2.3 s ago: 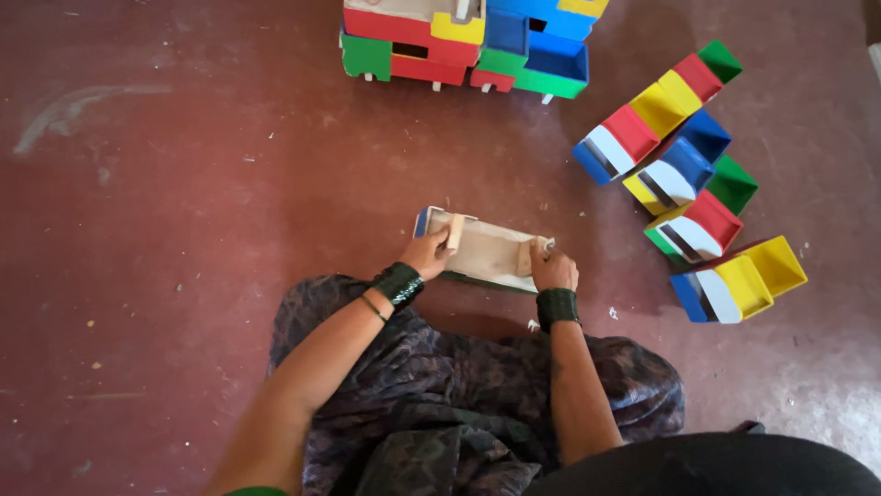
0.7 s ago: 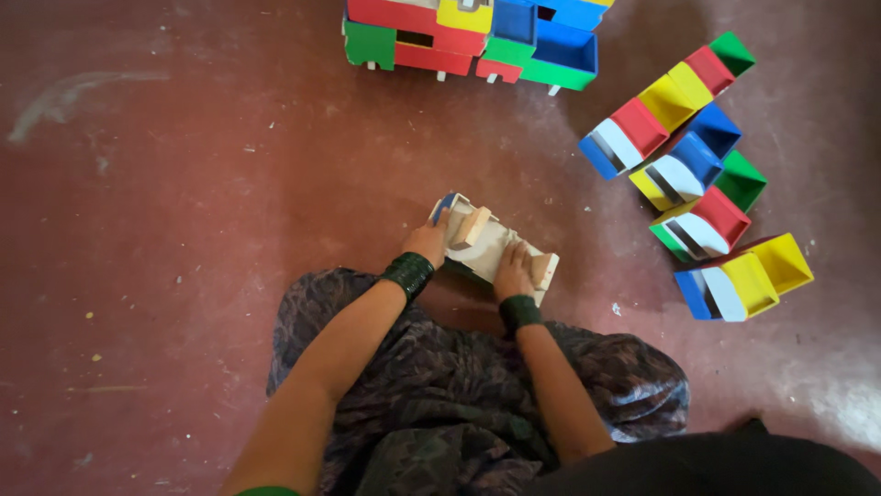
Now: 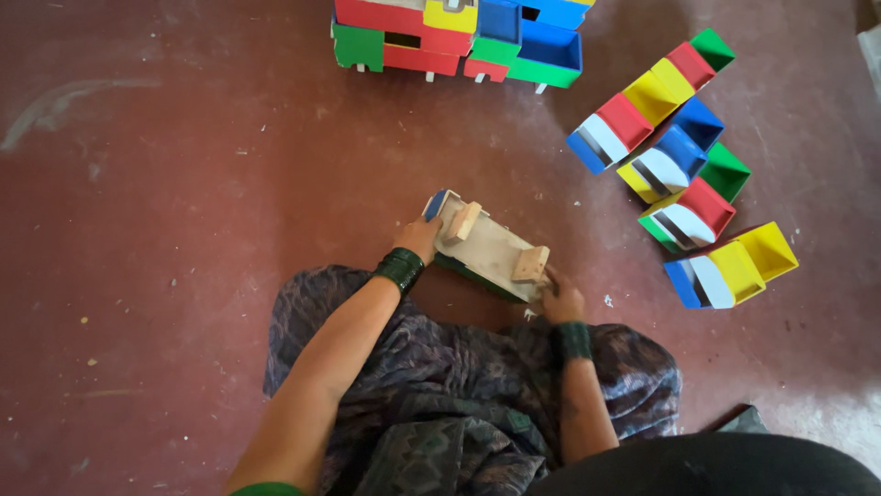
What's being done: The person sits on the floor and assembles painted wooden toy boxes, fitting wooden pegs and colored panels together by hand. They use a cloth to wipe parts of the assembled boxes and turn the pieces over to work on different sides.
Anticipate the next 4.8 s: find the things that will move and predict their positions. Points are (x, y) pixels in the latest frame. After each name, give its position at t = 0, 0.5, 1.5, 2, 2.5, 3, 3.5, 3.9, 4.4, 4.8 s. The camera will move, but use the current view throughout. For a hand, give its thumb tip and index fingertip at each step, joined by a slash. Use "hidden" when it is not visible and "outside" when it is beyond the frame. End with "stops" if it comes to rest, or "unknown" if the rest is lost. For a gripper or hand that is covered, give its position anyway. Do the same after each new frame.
green and blue wooden toy truck: (486, 248) (488, 230) stops
small beige cloth: (538, 293) (556, 220) (474, 256) (448, 218) (446, 219) (446, 230) (491, 272) (466, 252) (457, 256) (503, 242)
left hand: (433, 244)/(441, 226) (443, 262)/(447, 232) (452, 272)/(437, 185) (455, 271)/(450, 189) (455, 272)/(437, 183) (453, 265)/(435, 182) (454, 270)/(433, 185) (455, 270)/(433, 183) (455, 267)/(436, 183) (454, 259)/(440, 186)
right hand: (544, 284)/(544, 258) (560, 210)/(559, 195) (483, 257)/(469, 249) (464, 232)/(459, 216) (450, 230)/(444, 211) (451, 260)/(446, 251) (510, 271)/(495, 263) (467, 261)/(461, 251) (466, 262)/(457, 251) (508, 246)/(509, 229)

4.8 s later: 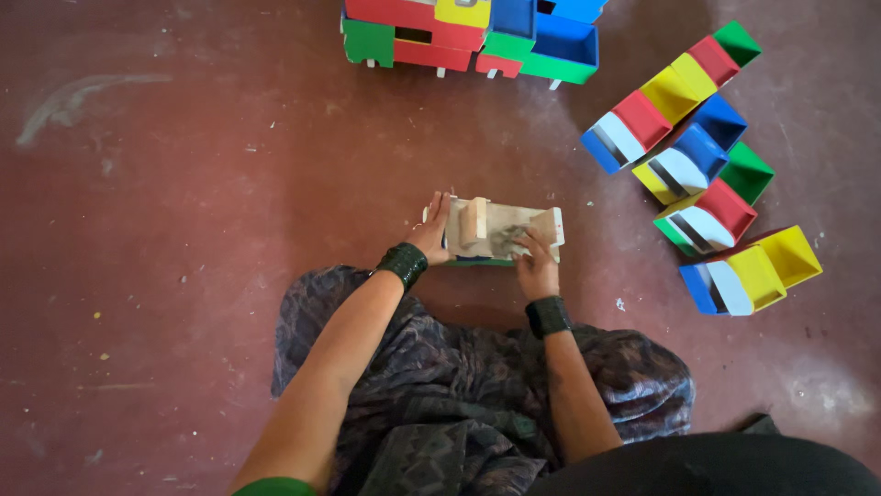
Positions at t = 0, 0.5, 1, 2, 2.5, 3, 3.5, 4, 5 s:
green and blue wooden toy truck: (501, 231) (496, 240) (498, 240) (499, 238) (496, 239) (497, 237) (499, 240) (489, 249) (487, 211)
small beige cloth: (513, 241) (495, 194) (471, 197) (505, 234) (513, 213) (514, 271) (582, 249) (546, 263) (536, 250)
left hand: (463, 257)/(450, 183) (463, 250)/(467, 184) (453, 254)/(473, 191) (448, 256)/(472, 209) (449, 256)/(469, 205) (449, 255)/(467, 205) (472, 247)/(464, 211) (475, 237)/(463, 205) (450, 241)/(442, 207)
right hand: (518, 246)/(519, 228) (498, 196)/(496, 181) (474, 192)/(468, 183) (524, 240)/(514, 213) (515, 212)/(518, 197) (528, 271)/(522, 260) (595, 233)/(591, 234) (542, 256)/(548, 237) (510, 267)/(521, 231)

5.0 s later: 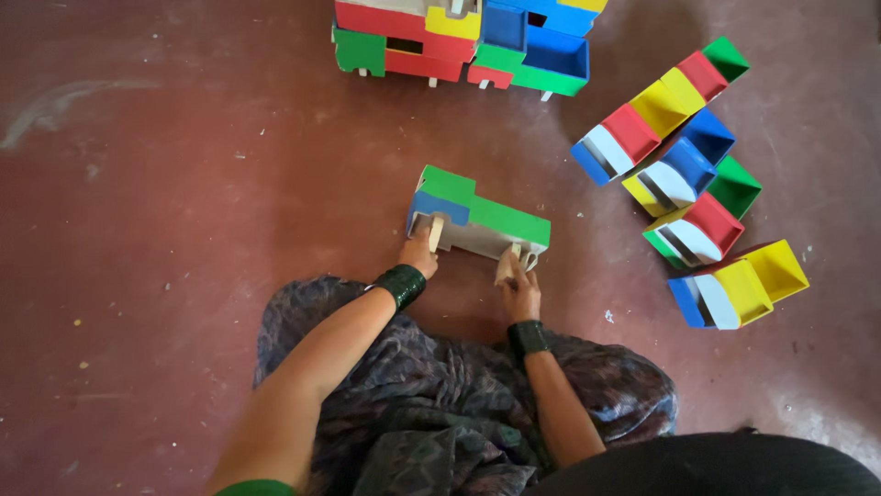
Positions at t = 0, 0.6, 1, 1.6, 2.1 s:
small beige cloth: (526, 260) (548, 258) (461, 213) (566, 268) (533, 277)
left hand: (441, 250)/(433, 216) (430, 263)/(423, 251) (442, 261)/(425, 252) (441, 264)/(421, 258) (424, 201)/(401, 182)
right hand: (501, 276)/(511, 241) (550, 262)/(561, 234) (464, 225)/(453, 209) (571, 249)/(574, 233) (527, 240)/(541, 218)

